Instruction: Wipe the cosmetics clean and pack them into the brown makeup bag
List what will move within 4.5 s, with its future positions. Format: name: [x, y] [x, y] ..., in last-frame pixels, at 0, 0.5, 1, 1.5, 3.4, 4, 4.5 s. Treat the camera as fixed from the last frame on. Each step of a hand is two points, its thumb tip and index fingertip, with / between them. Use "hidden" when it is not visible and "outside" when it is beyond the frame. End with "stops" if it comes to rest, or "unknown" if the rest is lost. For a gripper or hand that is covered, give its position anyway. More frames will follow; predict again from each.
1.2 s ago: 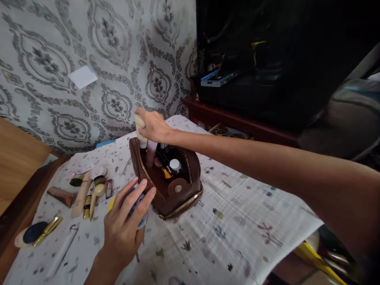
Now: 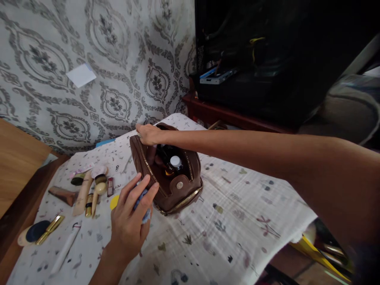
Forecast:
light blue cloth: [142, 204] [144, 206] [142, 201] [145, 204] [148, 218] [149, 217] [146, 215]

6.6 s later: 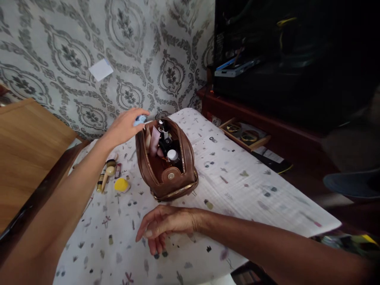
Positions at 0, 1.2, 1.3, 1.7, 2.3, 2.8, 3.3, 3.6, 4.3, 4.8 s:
light blue cloth: [140, 120] [118, 188] [119, 193] [131, 197] [117, 192] [122, 196] [116, 191] [121, 191] [124, 190] [118, 191]
small jar with yellow lid: [122, 184] [126, 193] [129, 198] [137, 200] [133, 200] [131, 199] [126, 206] [128, 207] [133, 205] [130, 205]
left hand: [143, 126]/[149, 117] [122, 184]/[123, 191] [126, 187]/[127, 195] [132, 192]/[136, 194] [116, 190]/[127, 185] [132, 205]/[134, 190] [116, 188]/[131, 186] [120, 187]/[135, 189] [125, 189]/[131, 186] [118, 186]/[124, 185]
right hand: [145, 239]/[138, 243] [127, 214]/[128, 195] [127, 214]/[128, 195] [131, 210]/[131, 202] [126, 213]/[131, 198] [119, 213]/[131, 197] [114, 222]/[123, 200] [118, 222]/[123, 202] [129, 216]/[126, 203] [128, 214]/[126, 201]

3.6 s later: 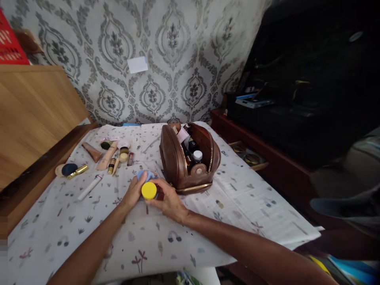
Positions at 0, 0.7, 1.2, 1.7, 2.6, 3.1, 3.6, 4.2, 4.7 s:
light blue cloth: [144, 175] [146, 175] [140, 175] [136, 171] stops
small jar with yellow lid: [149, 191] [151, 191] [147, 190] [141, 188] stops
left hand: [147, 171]/[155, 177] [149, 174]/[151, 174] [142, 170]/[144, 171] [141, 169]/[139, 168] [141, 168]/[142, 168] stops
right hand: [143, 201]/[146, 185] [148, 200]/[148, 188] [145, 199]/[145, 186] [141, 198]/[142, 181] [144, 195]/[142, 179] [144, 195]/[141, 180] [144, 197]/[141, 180] [148, 195]/[139, 186] [186, 147]/[185, 151]

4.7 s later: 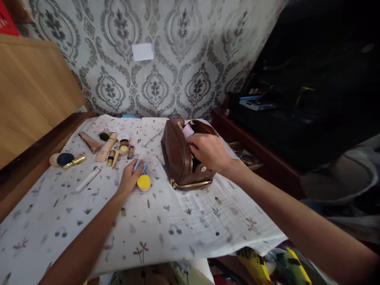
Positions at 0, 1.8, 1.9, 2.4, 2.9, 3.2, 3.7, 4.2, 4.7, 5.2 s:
light blue cloth: [140, 166] [140, 167] [140, 166] [141, 167] [141, 166] [141, 166] [142, 166] [144, 167] [140, 171] [173, 144]
black bottle with silver cap: hidden hidden hidden hidden hidden [194, 146] [206, 134] [208, 135] [211, 136] [217, 133]
left hand: [144, 163]/[145, 165] [144, 164]/[144, 168] [144, 164]/[145, 167] [144, 164]/[144, 167] [144, 164]/[145, 167] [145, 164]/[144, 167] [148, 163]/[145, 166] [153, 162]/[144, 164] [147, 167]/[139, 174] [183, 139]/[177, 131]
right hand: [192, 144]/[190, 148] [189, 150]/[190, 154] [192, 152]/[191, 155] [192, 155]/[189, 157] [192, 152]/[191, 154] [198, 145]/[194, 145] [220, 128]/[214, 129] [211, 128]/[206, 132] [217, 129]/[212, 131] [217, 124]/[210, 127]

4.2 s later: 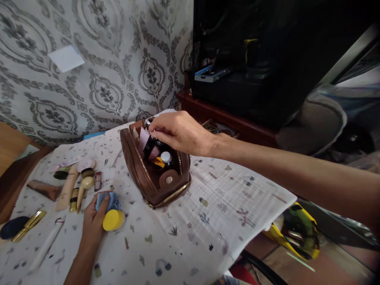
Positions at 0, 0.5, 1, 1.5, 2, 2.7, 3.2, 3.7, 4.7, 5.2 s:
light blue cloth: [107, 201] [92, 216] [101, 178] [139, 152] [131, 160] [36, 203] [46, 200] [54, 198] [72, 231] [67, 249]
black bottle with silver cap: [150, 142] [153, 143] [146, 144] [139, 137] [128, 141] [150, 133] [148, 130] [150, 132] [159, 140] [159, 140]
metallic rose-gold tube: [44, 189] [44, 189] [44, 189] [44, 189] [44, 189] hidden hidden [44, 187] [110, 190] [114, 227]
left hand: [112, 193]/[111, 194] [100, 207]/[97, 218] [110, 167]/[108, 155] [145, 143]/[145, 133] [138, 143]/[141, 139] [49, 181]/[30, 189] unknown
right hand: [152, 132]/[151, 137] [159, 131]/[156, 134] [147, 130]/[144, 135] [131, 137]/[133, 123] [138, 158]/[129, 133] [147, 135]/[146, 126] [153, 133]/[150, 123] [153, 138]/[153, 131] [79, 220]/[92, 209] [72, 268]/[95, 245]

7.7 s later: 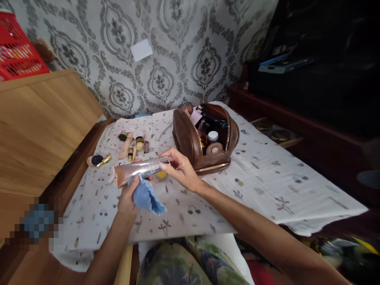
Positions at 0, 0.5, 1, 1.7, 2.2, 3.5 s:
light blue cloth: [147, 196] [143, 199] [140, 196] [156, 204] [193, 159] [185, 153]
metallic rose-gold tube: [141, 170] [136, 174] [138, 172] [153, 171] [255, 107] [196, 116]
left hand: [138, 174]/[139, 164] [132, 173]/[133, 170] [131, 171]/[135, 169] [148, 176]/[150, 166] [194, 153]/[210, 142] [188, 154]/[203, 142]
right hand: [158, 166]/[161, 162] [156, 174]/[156, 165] [153, 180]/[151, 164] [178, 180]/[176, 164] [268, 112]/[276, 103] [194, 121]/[192, 119]

